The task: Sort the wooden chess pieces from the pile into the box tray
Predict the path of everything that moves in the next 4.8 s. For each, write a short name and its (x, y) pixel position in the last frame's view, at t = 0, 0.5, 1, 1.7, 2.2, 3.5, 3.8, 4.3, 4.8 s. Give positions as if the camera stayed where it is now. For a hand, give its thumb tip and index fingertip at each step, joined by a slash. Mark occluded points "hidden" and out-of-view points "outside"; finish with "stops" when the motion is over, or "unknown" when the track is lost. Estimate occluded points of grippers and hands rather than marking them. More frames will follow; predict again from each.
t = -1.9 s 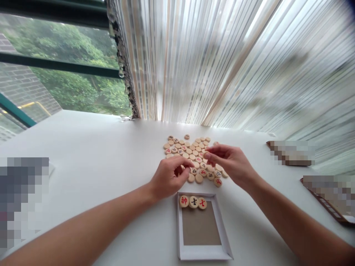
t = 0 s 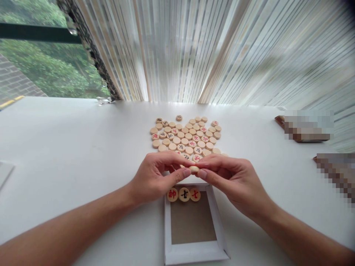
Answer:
round wooden chess piece with red 士 character: (194, 170) (193, 168) (193, 168) (196, 175) (195, 177) (198, 174) (197, 174) (196, 173) (195, 171)
left hand: (193, 173)/(196, 168) (193, 174)/(196, 160) (194, 177)/(196, 162) (195, 183)/(196, 170) (196, 185)/(197, 174) (193, 178)/(198, 170) (195, 182)/(199, 169) (195, 181)/(198, 167) (194, 179)/(198, 165)
right hand: (196, 173)/(195, 168) (198, 172)/(194, 161) (197, 175)/(192, 162) (193, 186)/(191, 172) (192, 183)/(190, 172) (193, 190)/(193, 166) (194, 185)/(191, 165) (193, 187)/(189, 163) (198, 176)/(190, 162)

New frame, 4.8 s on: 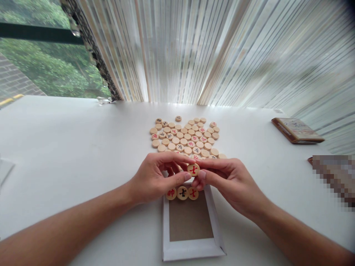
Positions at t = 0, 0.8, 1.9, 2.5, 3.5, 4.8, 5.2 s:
round wooden chess piece with red 士 character: (193, 169) (193, 166) (194, 169) (193, 175) (195, 178) (196, 179) (196, 183)
left hand: (192, 177)/(197, 164) (192, 175)/(191, 163) (192, 175)/(192, 168) (193, 185)/(196, 170) (197, 185)/(196, 173) (191, 180)/(194, 178) (188, 184)/(197, 185)
right hand: (196, 174)/(188, 161) (195, 176)/(193, 162) (191, 181)/(191, 171) (189, 185)/(190, 184) (188, 189)/(198, 195) (196, 182)/(190, 184) (194, 191)/(196, 190)

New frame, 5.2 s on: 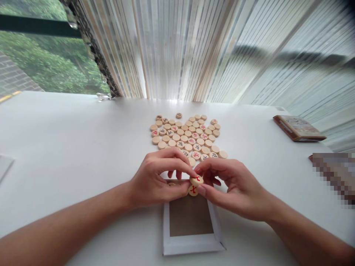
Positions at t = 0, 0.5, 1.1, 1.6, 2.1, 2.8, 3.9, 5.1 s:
round wooden chess piece with red 士 character: (196, 180) (198, 189) (194, 190) stops
left hand: (188, 181)/(197, 181) (175, 162)/(185, 157) (175, 162)/(185, 161) (176, 163)/(186, 161) (176, 164)/(186, 163) (176, 163)/(185, 162) (163, 143)/(168, 144) (162, 141)/(168, 142)
right hand: (194, 187)/(195, 186) (201, 194)/(200, 190) (199, 194)/(196, 192) (200, 194)/(198, 193) (200, 194)/(200, 193) (200, 193)/(199, 191) (214, 149)/(220, 164) (212, 148)/(217, 165)

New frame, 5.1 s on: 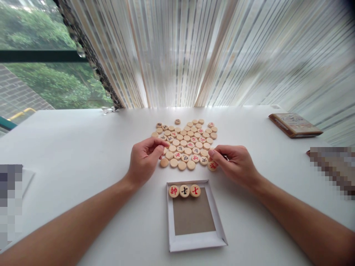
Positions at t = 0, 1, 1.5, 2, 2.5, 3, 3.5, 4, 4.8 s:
left hand: (164, 147)/(168, 148) (163, 147)/(168, 148) (164, 147)/(169, 148) (164, 147)/(169, 148) (150, 133)/(154, 131) (164, 144)/(169, 139) (170, 152)/(174, 148) (154, 127)/(158, 123) (157, 128)/(158, 126)
right hand: (209, 151)/(216, 166) (218, 140)/(219, 154) (218, 140)/(219, 148) (209, 150)/(209, 156) (205, 157)/(199, 158) (203, 158)/(197, 158) (202, 162)/(196, 162) (205, 157)/(200, 159) (204, 158)/(199, 160)

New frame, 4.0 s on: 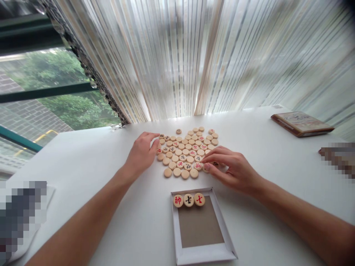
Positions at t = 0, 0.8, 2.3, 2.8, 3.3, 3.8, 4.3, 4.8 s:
round wooden chess piece with black 象 character: (161, 136) (160, 137) (186, 166) (197, 170) (197, 170) (199, 173) (198, 172) (200, 174)
left hand: (157, 139)/(160, 135) (161, 140)/(161, 138) (193, 168)/(191, 161) (199, 171)/(199, 165) (199, 174)/(199, 167) (201, 178)/(203, 173) (202, 174)/(202, 166) (203, 176)/(209, 168)
right hand: (206, 164)/(202, 167) (205, 166)/(202, 168) (204, 175)/(199, 168) (200, 174)/(197, 175) (199, 173)/(195, 168) (198, 180)/(196, 171) (198, 174)/(199, 174) (197, 176)/(199, 177)

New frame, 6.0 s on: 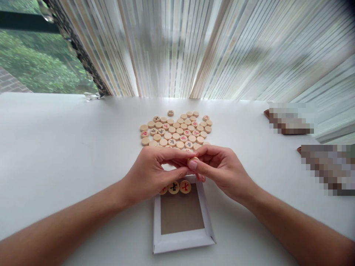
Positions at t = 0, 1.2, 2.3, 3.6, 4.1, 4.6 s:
left hand: (194, 170)/(203, 156) (195, 162)/(204, 152) (195, 170)/(206, 151) (197, 167)/(207, 155) (196, 163)/(202, 155) (197, 168)/(202, 150)
right hand: (186, 173)/(190, 163) (189, 162)/(186, 165) (186, 172)/(186, 159) (189, 173)/(188, 161) (191, 164)/(184, 161) (191, 177)/(184, 151)

